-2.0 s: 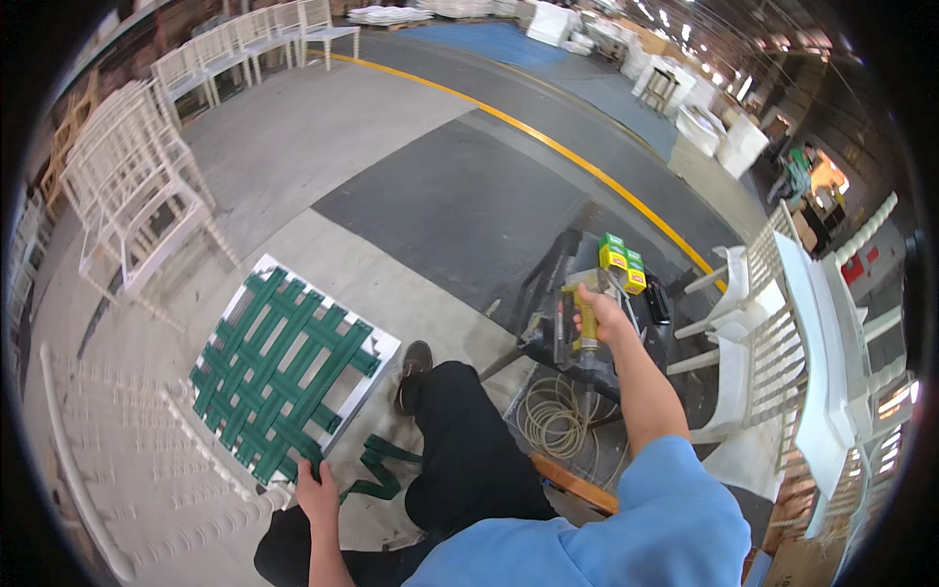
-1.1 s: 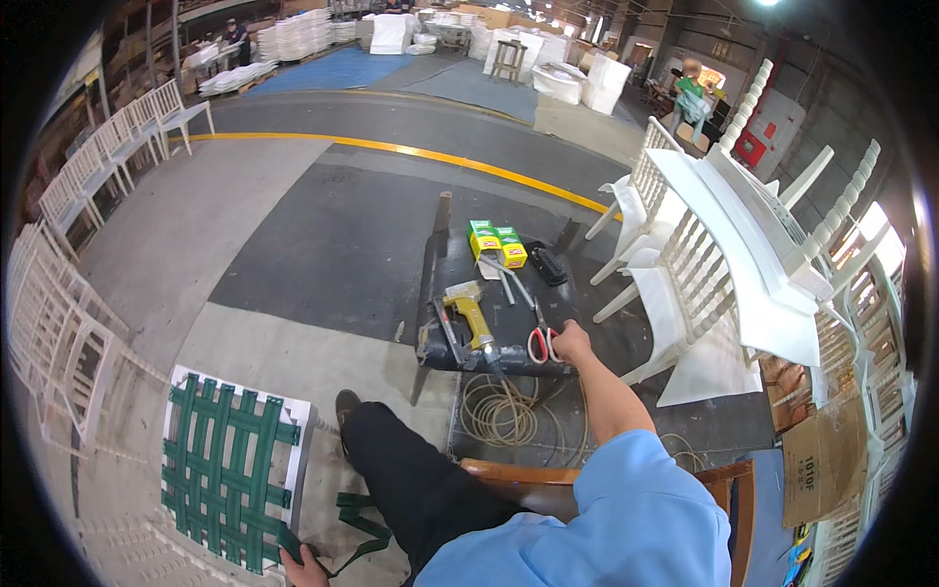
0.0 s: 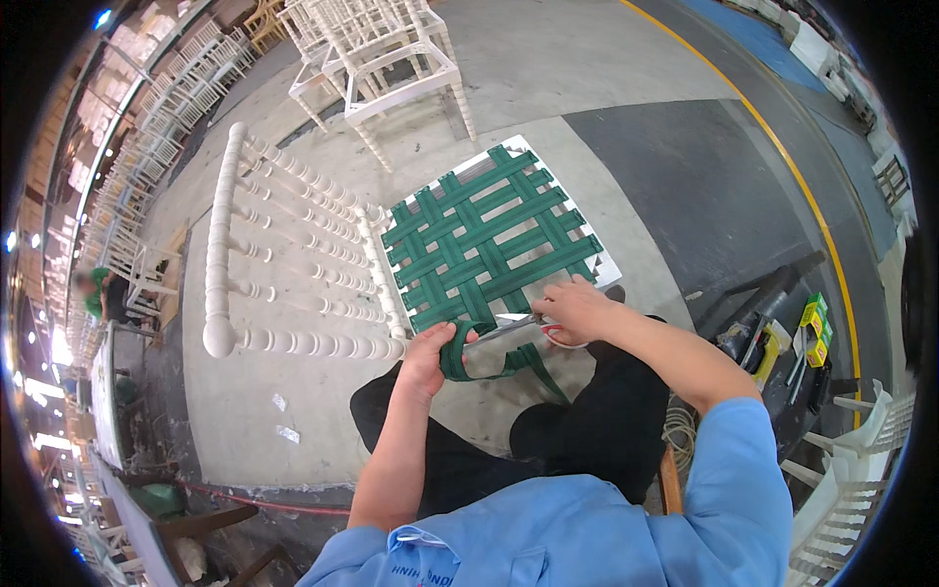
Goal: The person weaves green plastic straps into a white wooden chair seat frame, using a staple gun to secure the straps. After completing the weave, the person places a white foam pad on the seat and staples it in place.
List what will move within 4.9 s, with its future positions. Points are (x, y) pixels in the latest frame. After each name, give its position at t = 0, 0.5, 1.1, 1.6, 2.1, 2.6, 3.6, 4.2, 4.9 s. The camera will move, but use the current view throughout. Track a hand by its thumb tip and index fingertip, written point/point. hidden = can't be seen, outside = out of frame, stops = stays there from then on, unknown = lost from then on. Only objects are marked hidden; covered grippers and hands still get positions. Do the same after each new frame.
red and white handled scissors: (531, 323) (561, 310) (782, 416) (795, 370) (794, 380) (794, 380) hidden hidden hidden
long green webbing strap: (484, 367) (489, 371) (513, 361) (519, 362) (552, 308) (556, 296) (549, 268) (547, 279) (532, 248)
left hand: (451, 322)/(464, 323) (454, 335)/(461, 330) (461, 318)/(476, 317) (481, 339)/(486, 331) (534, 284)/(536, 277) (538, 267)/(547, 264) (512, 223)/(514, 223) (486, 217)/(498, 207) (497, 202)/(490, 189)
right hand: (550, 340)/(540, 312) (558, 316)/(554, 288) (772, 417)/(786, 416) (793, 351)/(807, 346) (733, 284)/(738, 271) (588, 241)/(582, 240) (524, 217)/(522, 207) (523, 207)/(528, 206) (503, 181)/(504, 187)

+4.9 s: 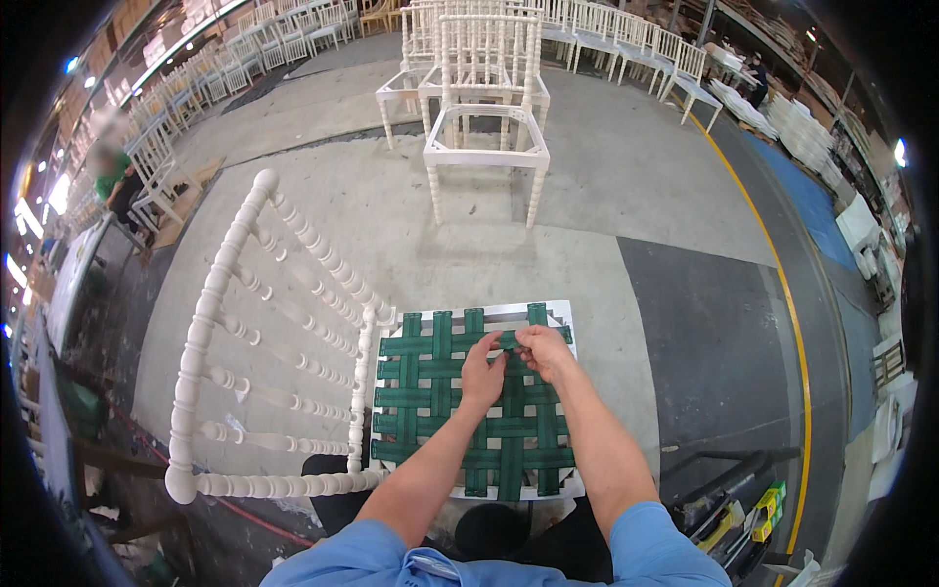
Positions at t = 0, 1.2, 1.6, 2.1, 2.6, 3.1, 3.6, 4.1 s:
yellow pneumatic staple gun: (720, 525) (720, 525) (720, 525) (720, 525) (720, 531) (683, 400) (535, 329) (530, 326)
left hand: (499, 350)/(498, 333) (500, 345)/(497, 328) (513, 337)/(507, 311) stops
right hand: (515, 330)/(514, 334) (511, 315)/(512, 314) (511, 307)/(515, 307) (733, 497)/(735, 503) (714, 526)/(718, 524) (680, 387)/(680, 379) (514, 305)/(521, 311) (512, 305)/(519, 313)

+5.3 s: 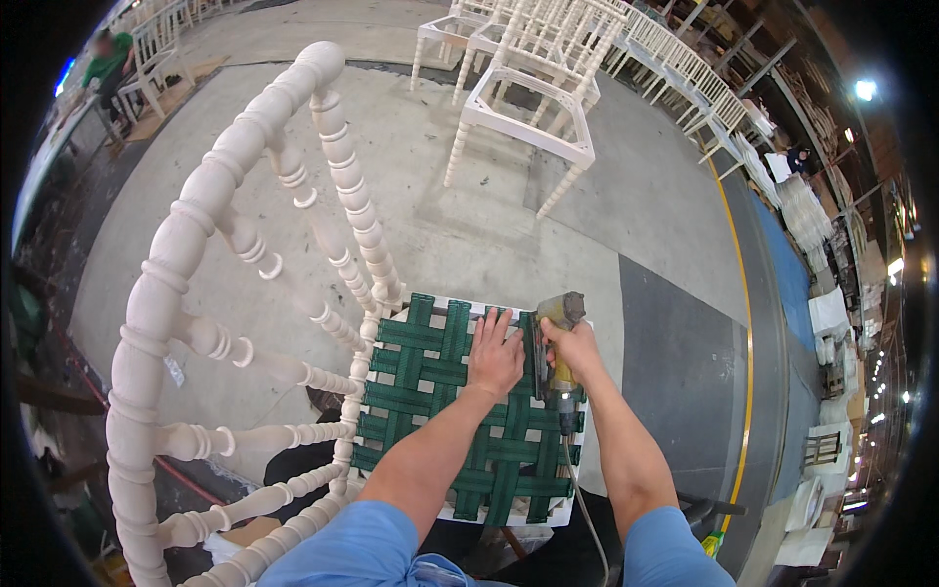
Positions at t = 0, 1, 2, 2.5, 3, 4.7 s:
yellow pneumatic staple gun: (559, 348) (671, 442) outside stops
long green webbing strap: (512, 433) (501, 436) (476, 474) (487, 489) (481, 496) (484, 477)
left hand: (521, 344)/(523, 329) (512, 337)/(514, 323) (489, 488)/(482, 485) (492, 485)/(485, 489) (484, 542)/(480, 543) (462, 454)/(470, 457)
right hand: (540, 320)/(544, 328) (664, 409)/(658, 407) (675, 557)/(678, 560) (586, 533)/(581, 523) (472, 507)/(468, 511) (564, 560)/(558, 556)

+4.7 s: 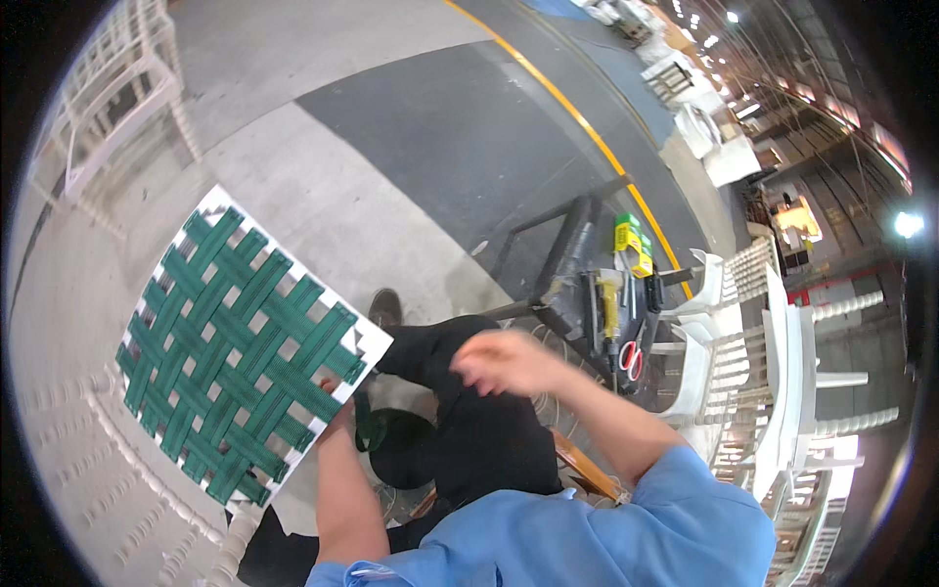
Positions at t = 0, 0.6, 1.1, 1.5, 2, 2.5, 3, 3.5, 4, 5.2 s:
yellow pneumatic staple gun: (607, 305) (616, 283) (401, 403) (375, 408) (370, 414) (373, 423) (413, 406) (370, 412) (361, 420) (606, 290)
long green webbing strap: (345, 374) (336, 382) (348, 363) (353, 357) (354, 355) (353, 354) (357, 394) (331, 403) (328, 402) (343, 440)
left hand: (301, 384)/(307, 379) (312, 361)/(326, 354) (309, 361)/(321, 358) (310, 359)/(318, 361) (311, 359)/(319, 365) (334, 367)/(352, 366) (377, 423)/(377, 423) (297, 371)/(316, 382) (295, 372)/(315, 381) (334, 420)/(301, 407)
right hand: (457, 381)/(452, 381) (605, 289)/(607, 273) (391, 397)/(397, 392) (363, 409)/(376, 399) (361, 415)/(369, 402) (364, 416)/(373, 403) (396, 389)/(399, 385) (356, 404)/(369, 396) (353, 414)/(364, 402) (597, 260)/(582, 269)

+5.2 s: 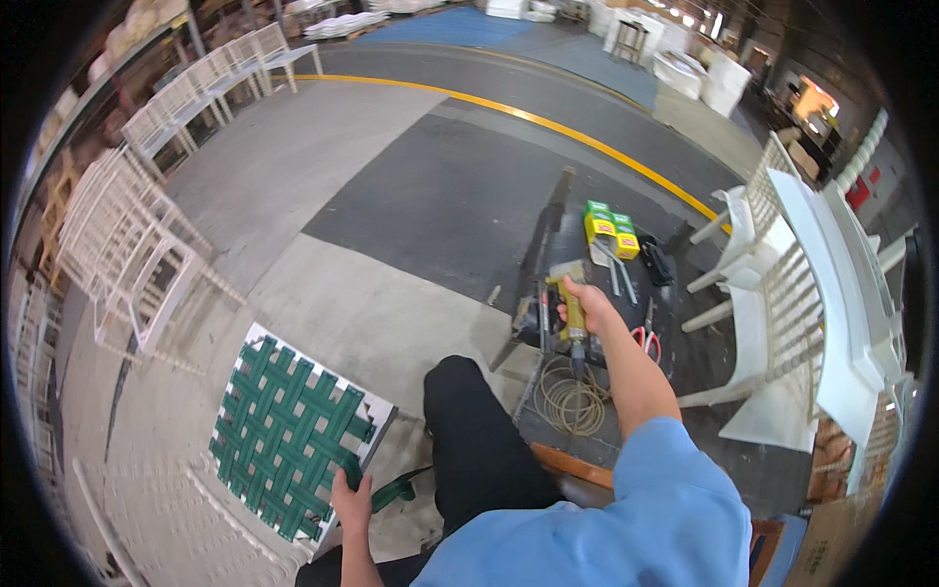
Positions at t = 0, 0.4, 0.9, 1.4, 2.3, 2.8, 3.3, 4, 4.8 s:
red and white handled scissors: (647, 338) (635, 337) (619, 306) (390, 446) (622, 329) (629, 318) stops
long green webbing strap: (384, 490) (385, 492) (360, 489) (356, 492) (352, 478) (366, 501) (317, 443) (349, 457) (362, 451)
left hand: (366, 473)/(343, 467) (360, 479)/(353, 481) (326, 470)/(340, 472) (325, 474)/(340, 474) (324, 473)/(321, 458) (345, 494)/(347, 483) (270, 445)/(272, 442) (284, 433)/(286, 438) (264, 436)/(273, 444)
right hand: (561, 275)/(558, 289) (622, 319)/(636, 306) (612, 310)/(611, 287) (414, 449)/(381, 432) (619, 322)/(630, 315) (403, 409)/(394, 401) (360, 436)/(360, 437) (286, 428)/(296, 448) (297, 419)/(299, 416)

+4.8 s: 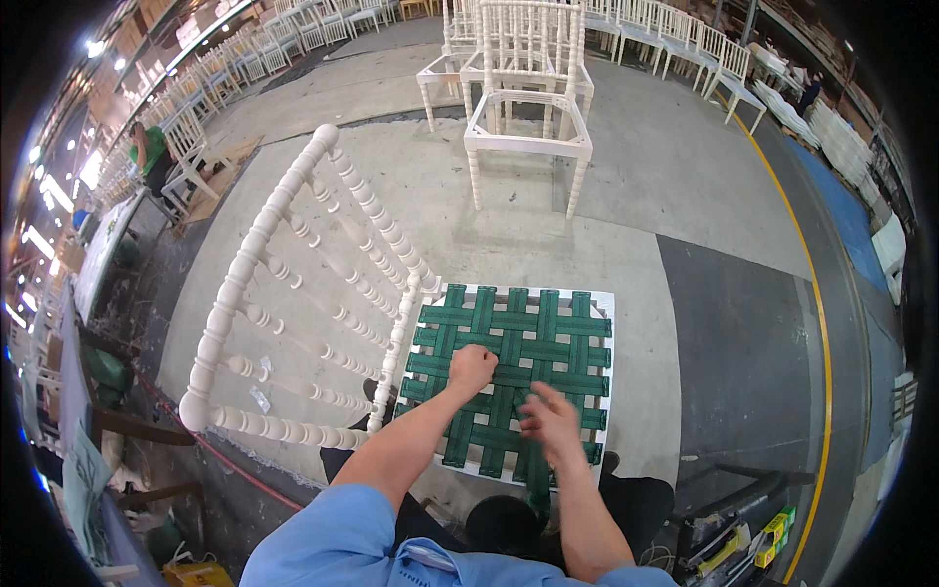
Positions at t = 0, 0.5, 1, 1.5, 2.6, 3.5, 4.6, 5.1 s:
yellow pneumatic staple gun: (722, 550) (722, 550) (722, 550) (722, 550) hidden hidden (728, 521) (630, 327)
long green webbing strap: (534, 462) (512, 426) (519, 442) (538, 447) (516, 433) (511, 410) (519, 401) (513, 387)
white spindle chair with green woven seat: (437, 374) (455, 391) (447, 393) stops
left hand: (493, 353)/(488, 363) (449, 296)/(458, 311) (459, 335)/(469, 347) (467, 355)/(483, 355) (483, 385)/(483, 380) (466, 333)/(463, 317) (452, 301)/(448, 285) (454, 298)/(450, 278)
right hand: (539, 392)/(538, 387) (586, 439)/(598, 427) (525, 478)/(542, 481) (586, 432)/(593, 399) (483, 372)/(480, 365) (464, 310)/(470, 309) (724, 517)/(728, 518) (636, 321)/(636, 316)

